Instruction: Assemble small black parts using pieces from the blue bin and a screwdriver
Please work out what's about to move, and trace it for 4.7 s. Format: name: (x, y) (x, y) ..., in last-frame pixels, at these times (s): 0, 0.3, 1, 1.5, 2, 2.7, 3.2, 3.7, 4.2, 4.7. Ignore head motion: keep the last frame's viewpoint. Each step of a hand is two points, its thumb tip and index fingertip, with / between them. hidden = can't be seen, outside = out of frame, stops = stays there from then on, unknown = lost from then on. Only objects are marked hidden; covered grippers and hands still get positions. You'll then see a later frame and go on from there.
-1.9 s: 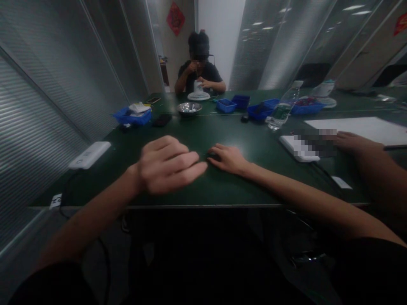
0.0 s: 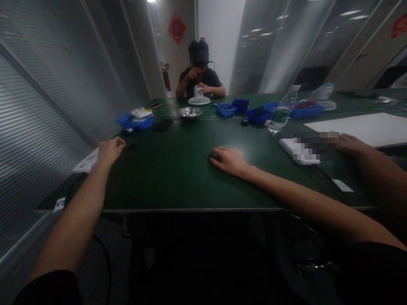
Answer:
small black part: (132, 147) (132, 147) (132, 147) (134, 146) (134, 148) (180, 151) (192, 167) (196, 168) (196, 169) (157, 148)
small dark-handled screwdriver: (212, 155) (212, 155) (213, 155) (212, 156) (212, 156) (209, 159) (206, 165) (207, 165) (209, 157) (211, 156)
left hand: (125, 146)/(124, 143) (129, 144)/(126, 142) (129, 145)/(127, 142) (134, 145)/(133, 143) (135, 147)/(133, 145) (178, 154)/(179, 150) (192, 169)/(193, 164) (195, 170)/(197, 167) (193, 171)/(196, 157) (158, 150)/(158, 148)
right hand: (212, 160)/(213, 156) (212, 160)/(212, 156) (212, 160)/(212, 156) (212, 160)/(212, 156) (212, 160)/(212, 156) (209, 163)/(209, 158) (209, 170)/(206, 163) (208, 171)/(204, 164) (209, 162)/(209, 156) (211, 160)/(212, 155)

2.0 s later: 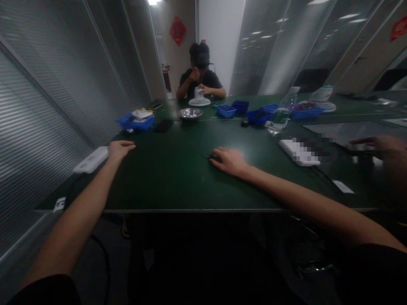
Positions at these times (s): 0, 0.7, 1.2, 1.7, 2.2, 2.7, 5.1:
small black part: (134, 148) (180, 152) (192, 168) (196, 169) (196, 169) (157, 148) (136, 147)
small dark-handled screwdriver: (212, 157) (209, 160) (206, 165) (207, 166) (209, 158) stops
left hand: (136, 147)/(134, 145) (178, 155)/(179, 151) (192, 169)/(193, 165) (195, 171)/(197, 167) (193, 172)/(197, 158) (158, 151)/(158, 149) (136, 144)/(134, 142)
right hand: (212, 161)/(213, 157) (209, 164)/(209, 158) (209, 170)/(206, 164) (208, 172)/(204, 165) (210, 162)/(209, 157) stops

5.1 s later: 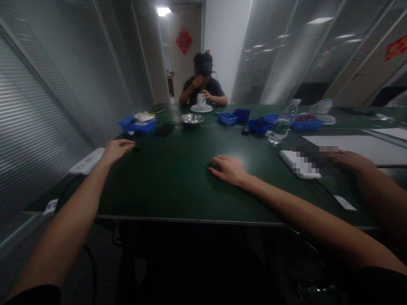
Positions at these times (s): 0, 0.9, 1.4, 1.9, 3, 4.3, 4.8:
small black part: (136, 150) (138, 150) hidden hidden (191, 173) stops
small dark-handled screwdriver: (212, 165) (212, 165) (211, 165) (211, 165) (205, 174) (205, 167) (210, 164)
right hand: (211, 169)/(211, 165) (211, 170)/(212, 165) (211, 169)/(211, 165) (211, 170)/(211, 165) (208, 178)/(205, 172) (205, 172)/(205, 167) (209, 168)/(211, 165)

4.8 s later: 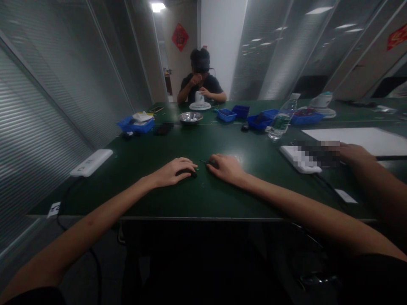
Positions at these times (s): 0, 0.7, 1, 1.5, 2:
small black part: (193, 175) (137, 149) stops
left hand: (190, 176)/(196, 174) (137, 151)/(137, 148) (131, 153)/(132, 149) stops

